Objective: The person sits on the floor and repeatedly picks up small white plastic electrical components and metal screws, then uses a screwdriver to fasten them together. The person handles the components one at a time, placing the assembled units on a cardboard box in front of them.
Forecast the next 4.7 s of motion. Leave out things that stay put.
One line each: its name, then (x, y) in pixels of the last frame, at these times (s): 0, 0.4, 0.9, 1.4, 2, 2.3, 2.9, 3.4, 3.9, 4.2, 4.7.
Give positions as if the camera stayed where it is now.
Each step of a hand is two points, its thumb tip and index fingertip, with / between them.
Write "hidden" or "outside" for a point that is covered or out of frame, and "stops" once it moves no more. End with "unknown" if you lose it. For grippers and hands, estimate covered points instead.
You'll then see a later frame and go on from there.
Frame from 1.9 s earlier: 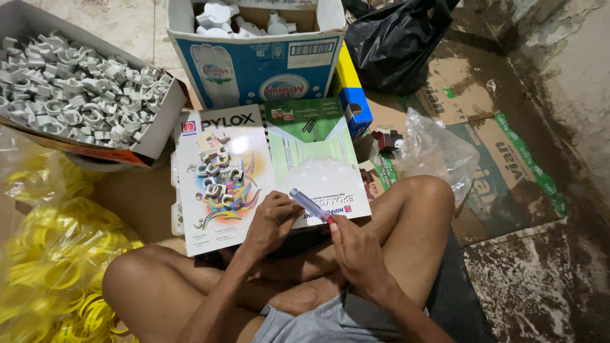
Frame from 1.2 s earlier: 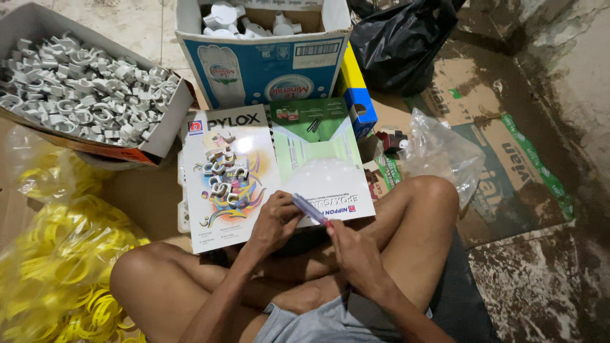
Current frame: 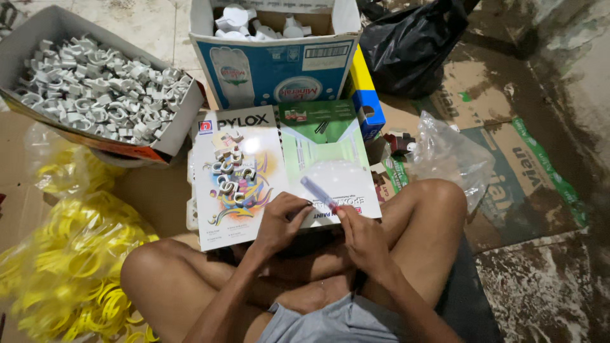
screwdriver with clear blue and red handle: (330, 203) (330, 171) (327, 166) (324, 164) (329, 166) (324, 160) stops
white plastic cable clip: (309, 207) (274, 189) (265, 178) (112, 93) hidden hidden hidden hidden hidden hidden hidden
white plastic cable clip: hidden hidden hidden hidden hidden hidden (240, 177) (291, 203) (307, 209) (309, 210) (304, 206)
small dark metal screw: hidden hidden hidden hidden hidden hidden (332, 143) (333, 178) (313, 203) (312, 204) (305, 202)
left hand: (312, 210)/(311, 207) (264, 182)/(271, 181) (261, 174)/(264, 172) (118, 87)/(114, 83) (107, 101)/(109, 98) (243, 160)/(239, 155) (256, 182)/(253, 174) (295, 207)/(296, 197) (310, 213)/(307, 205) stops
right hand: (340, 213)/(336, 215) (333, 174)/(335, 171) (325, 167)/(332, 163) (325, 166)/(332, 166) (333, 152)/(333, 159) (336, 147)/(337, 134) (331, 142)/(335, 144) (335, 180)/(330, 176) (316, 202)/(311, 199) (313, 204)/(311, 200) (305, 203)/(305, 198)

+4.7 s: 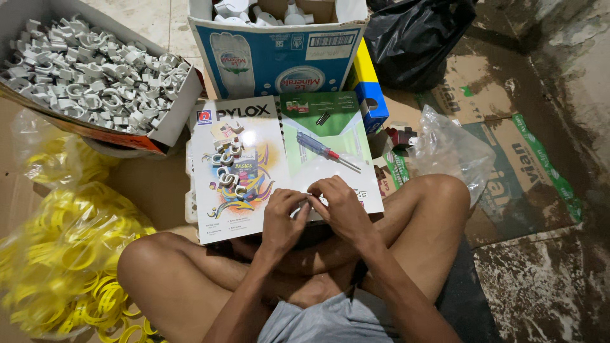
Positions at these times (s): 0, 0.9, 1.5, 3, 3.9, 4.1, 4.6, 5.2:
screwdriver with clear blue and red handle: (327, 152) (328, 153) (341, 185) (332, 209) (335, 210) (333, 210) (334, 208) (326, 211)
white plastic cable clip: (307, 199) (311, 202) (312, 201) (310, 202) (290, 198) (305, 203) stops
small dark metal screw: (308, 195) (312, 199) (313, 199) (311, 200) (292, 196) (307, 200) stops
left hand: (309, 205)/(310, 200) (311, 204)/(315, 201) (313, 203)/(314, 200) (310, 205)/(311, 199) (288, 189)/(294, 189) (307, 203)/(308, 201) (308, 205)/(310, 203) (307, 203)/(307, 206)
right hand: (309, 197)/(309, 191) (331, 160)/(336, 144) (346, 191)/(342, 189) (341, 222)/(334, 215) (343, 222)/(335, 223) (342, 222)/(335, 222) (342, 222)/(334, 221) (333, 221)/(330, 223)

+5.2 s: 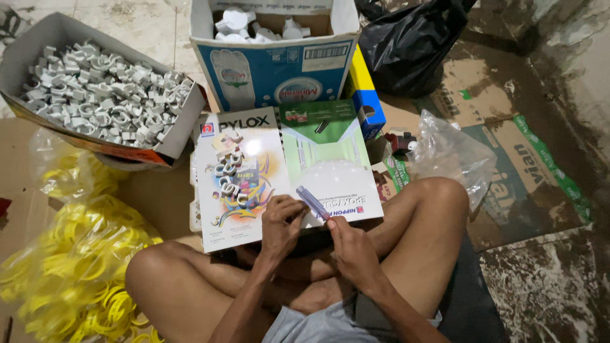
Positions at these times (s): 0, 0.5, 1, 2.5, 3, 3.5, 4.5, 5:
screwdriver with clear blue and red handle: (324, 215) (325, 168) (319, 167) (316, 160) stops
white plastic cable clip: (304, 209) (273, 192) (262, 183) hidden hidden hidden hidden hidden
white plastic cable clip: hidden hidden hidden (226, 185) (254, 194) (312, 206) stops
small dark metal screw: (306, 207) (275, 191) hidden hidden hidden hidden hidden hidden
small dark metal screw: hidden hidden hidden hidden hidden (325, 142) (331, 178) (336, 179)
small dark metal screw: hidden hidden hidden hidden hidden (325, 142) (327, 177) (331, 185)
left hand: (307, 209)/(307, 212) (264, 192)/(269, 187) (253, 178)/(256, 177) (237, 181)/(224, 174) (263, 203)/(258, 192) (321, 208)/(315, 200) (317, 213)/(317, 205) (317, 212)/(317, 206)
right hand: (332, 226)/(329, 228) (329, 169)/(330, 168) (326, 158)/(330, 163) (334, 145)/(330, 132) (329, 131)/(319, 124) (327, 143)/(330, 141) (335, 178)/(331, 174) (338, 181)/(335, 175)

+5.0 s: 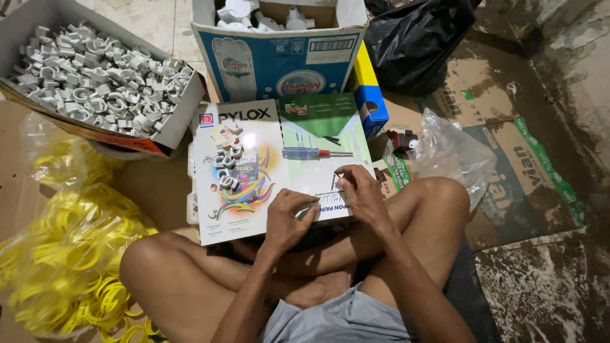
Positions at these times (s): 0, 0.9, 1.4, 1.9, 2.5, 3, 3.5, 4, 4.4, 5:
screwdriver with clear blue and red handle: (317, 153) (317, 153) (317, 153) (316, 154) (343, 201) (346, 208) (334, 208) (332, 210) (336, 211) (343, 211)
white plastic cable clip: (314, 206) (314, 206) (313, 205) (315, 207) (315, 207) (317, 207) (317, 207) (314, 207) (316, 206) (283, 186)
small dark metal screw: (338, 175) (317, 201) (315, 201) (317, 204) (317, 204) (319, 204) (319, 204) (316, 204) (318, 203) hidden
left hand: (318, 208)/(318, 201) (316, 209)/(316, 202) (318, 209)/(317, 202) (318, 208)/(320, 205) (319, 207)/(319, 207) (320, 207)/(321, 206) (320, 207)/(321, 206) (318, 208)/(319, 207) (319, 208)/(320, 205) (288, 189)/(284, 174)
right hand: (340, 177)/(337, 171) (319, 200)/(314, 194) (319, 200)/(317, 199) (322, 156)/(324, 153) (354, 215)/(349, 207) (356, 218)/(347, 210) (340, 222)/(336, 219) (339, 224)/(337, 222) (341, 227)/(336, 221) (349, 224)/(342, 225)

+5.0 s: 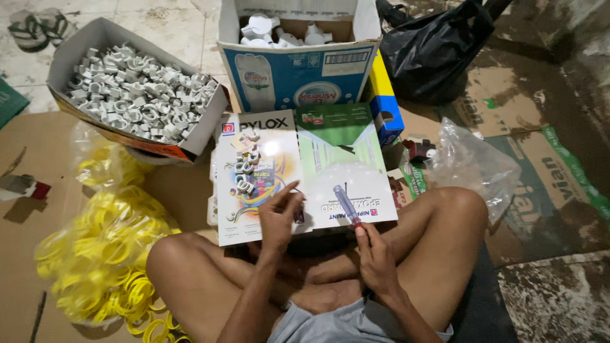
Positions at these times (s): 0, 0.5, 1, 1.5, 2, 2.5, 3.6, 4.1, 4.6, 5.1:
screwdriver with clear blue and red handle: (354, 218) (365, 152) (361, 154) (363, 154) (345, 166) stops
white plastic cable clip: (295, 193) (252, 181) (83, 91) hidden hidden hidden hidden hidden hidden hidden
white plastic cable clip: hidden hidden hidden (247, 181) (248, 186) (292, 204) (332, 208) (332, 211) (326, 212) (328, 216)
small dark metal screw: (346, 190) (346, 190) (346, 190) (346, 190) (346, 190) (348, 188) (339, 206) (336, 207) (327, 210) (330, 214)
left hand: (301, 196)/(297, 182) (251, 181)/(247, 172) (101, 92)/(81, 85) (217, 145)/(214, 144) (262, 186)/(243, 178) (298, 202)/(292, 183) (328, 214)/(327, 208) (328, 214)/(329, 208) (325, 218)/(328, 208) (333, 215)/(330, 213)
right hand: (359, 231)/(352, 232) (369, 160)/(368, 165) (364, 161)/(366, 164) (364, 161)/(365, 162) (349, 173)/(352, 163) (344, 191)/(348, 179) (343, 202)/(344, 201) (339, 203)/(340, 201) (326, 214)/(327, 211) (344, 177)/(345, 171)

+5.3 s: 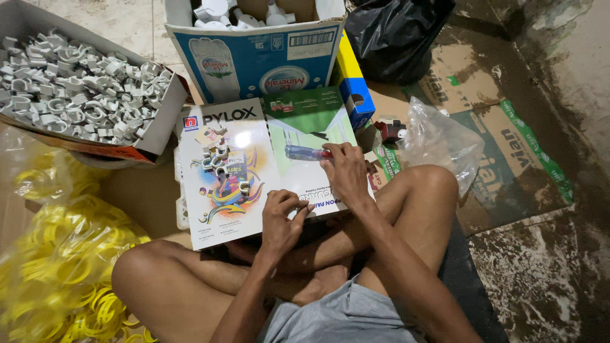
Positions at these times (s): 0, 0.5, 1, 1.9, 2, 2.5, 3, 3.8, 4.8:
screwdriver with clear blue and red handle: (320, 154) (323, 201) (322, 210) (324, 214) (327, 211) (322, 211) (330, 209) (315, 168) (302, 170)
white plastic cable clip: (307, 207) (305, 205) (304, 206) (303, 205) (305, 204) (302, 204) (306, 204) (306, 200) (125, 136)
left hand: (311, 205)/(307, 205) (309, 204)/(306, 204) (306, 204)/(305, 206) (307, 203)/(305, 204) (309, 203)/(307, 202) (304, 204)/(302, 206) (310, 200)/(307, 202) (306, 202)/(305, 196) (135, 134)/(126, 132)
right hand: (323, 162)/(324, 147) (324, 206)/(325, 203) (327, 221)/(325, 216) (327, 224)/(325, 219) (332, 224)/(329, 213) (326, 223)/(323, 221) (336, 222)/(331, 218) (319, 171)/(320, 171) (320, 141)/(323, 138)

